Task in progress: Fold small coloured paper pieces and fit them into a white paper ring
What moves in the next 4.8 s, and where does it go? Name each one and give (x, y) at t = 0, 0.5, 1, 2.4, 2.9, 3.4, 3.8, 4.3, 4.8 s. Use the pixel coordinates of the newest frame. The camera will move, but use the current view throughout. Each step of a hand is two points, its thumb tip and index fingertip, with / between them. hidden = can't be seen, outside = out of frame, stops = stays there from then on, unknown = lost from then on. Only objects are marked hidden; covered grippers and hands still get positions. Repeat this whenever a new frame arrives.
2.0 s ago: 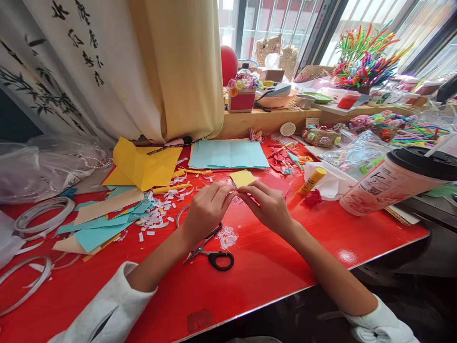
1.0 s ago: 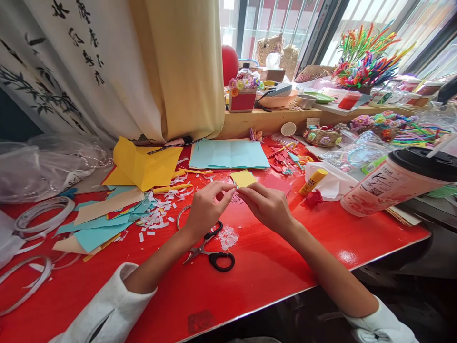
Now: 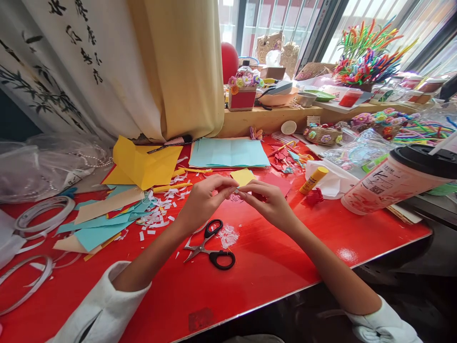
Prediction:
folded red paper piece: (236, 190) (235, 188) (236, 189) (236, 182) (238, 189) (222, 183) (240, 186) (253, 182) (254, 177)
left hand: (235, 189)/(239, 188) (233, 188)/(238, 178) (234, 193)/(238, 187) (216, 189)/(218, 190) (239, 190)/(238, 193) (224, 178)/(215, 172) (230, 184)/(227, 179) (233, 189)/(232, 183) (239, 194)/(238, 192)
right hand: (242, 194)/(235, 195) (243, 195)/(235, 192) (244, 195)/(235, 191) (245, 189)/(237, 185) (238, 195)/(241, 191) (233, 197)/(221, 191) (246, 183)/(239, 185) (249, 183)/(242, 190) (250, 182)/(246, 193)

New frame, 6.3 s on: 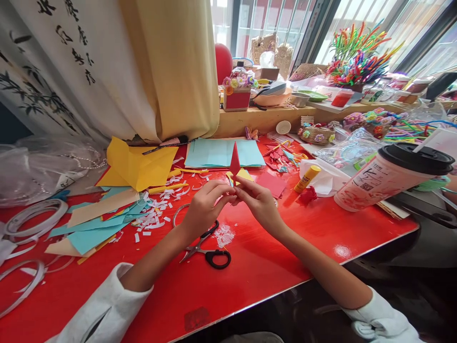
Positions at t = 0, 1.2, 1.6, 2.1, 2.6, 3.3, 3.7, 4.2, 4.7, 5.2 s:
folded red paper piece: (235, 170) (230, 168) (231, 168) (230, 167) (230, 168) (230, 173) (231, 174) (228, 178) stops
left hand: (232, 197)/(236, 194) (231, 194)/(234, 193) (231, 194)/(231, 184) (228, 193)/(235, 192) (230, 193)/(235, 191) (222, 185)/(226, 182) (226, 198)/(232, 191) (226, 199)/(232, 196) (226, 193)/(231, 193) (229, 200)/(236, 200)
right hand: (236, 190)/(231, 177) (235, 193)/(225, 179) (235, 191)/(228, 177) (234, 195)/(225, 181) (233, 196)/(225, 183) (233, 194)/(228, 191) (233, 194)/(229, 194) stops

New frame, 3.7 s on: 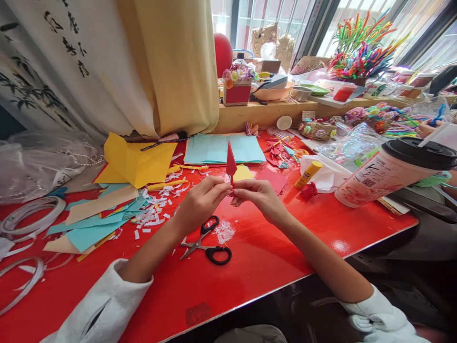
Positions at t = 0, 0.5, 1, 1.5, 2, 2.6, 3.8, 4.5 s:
right hand: (233, 190)/(229, 191) (233, 193)/(228, 195) (234, 192)/(228, 193) (235, 194)/(227, 194) (235, 193)/(229, 193) (237, 192)/(232, 193) (231, 192)/(230, 199) (230, 196)/(229, 205)

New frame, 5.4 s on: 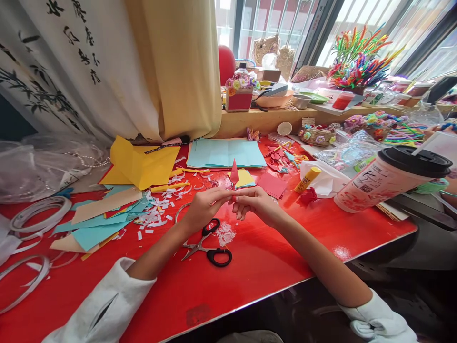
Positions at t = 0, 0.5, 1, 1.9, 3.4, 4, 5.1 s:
folded red paper piece: (234, 179) (236, 182) (227, 193) (213, 196) (229, 193) (235, 172) (211, 182)
left hand: (229, 199)/(238, 195) (230, 198)/(235, 193) (225, 207)/(226, 203) (221, 203)/(217, 208) (219, 207)/(219, 200) (232, 163)/(234, 164) (216, 177)/(216, 179)
right hand: (234, 199)/(231, 205) (230, 199)/(232, 210) (225, 209)/(225, 219) (218, 210)/(218, 217) (228, 196)/(223, 205) (238, 181)/(237, 180) (266, 180)/(266, 175)

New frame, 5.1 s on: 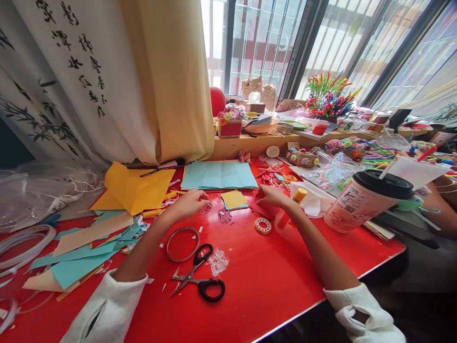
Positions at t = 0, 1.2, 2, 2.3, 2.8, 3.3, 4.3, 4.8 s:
left hand: (209, 200)/(210, 202) (229, 202)/(229, 204) (233, 204)/(233, 203) (231, 202)/(232, 201) (230, 199)/(230, 201) (227, 197)/(228, 195) (228, 200)/(229, 197) (247, 207)/(242, 199)
right hand: (259, 201)/(259, 196) (238, 195)/(234, 201) (237, 202)/(230, 198) (240, 200)/(230, 196) (236, 203)/(228, 198) (238, 199)/(231, 196) (246, 193)/(240, 189) (260, 205)/(262, 198)

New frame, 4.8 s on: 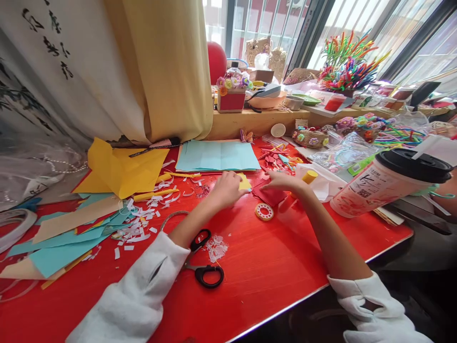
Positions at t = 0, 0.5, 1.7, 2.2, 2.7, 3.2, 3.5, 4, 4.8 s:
stack of small yellow and blue paper squares: (243, 182) (231, 176) (231, 176) (231, 176) (231, 176) (231, 176) (231, 176) (231, 176) (235, 182)
stack of small red paper squares: (268, 191) (267, 187) (262, 172) (263, 183) (267, 183) (270, 172) (266, 173) (264, 178) (266, 183)
left hand: (248, 191)/(241, 182) (264, 199)/(255, 184) (258, 177)/(257, 162) (249, 192)/(251, 178) (251, 191)/(254, 190) (255, 182)/(257, 170) (253, 181)/(257, 169) (254, 180)/(266, 166) (235, 190)/(222, 179)
right hand: (261, 189)/(263, 181) (265, 190)/(266, 186) (264, 176)/(269, 167) (267, 180)/(272, 171) (263, 183)/(264, 176) (267, 175)/(267, 166) (263, 179)/(274, 158) (269, 182)/(268, 158) (268, 183)/(271, 165)

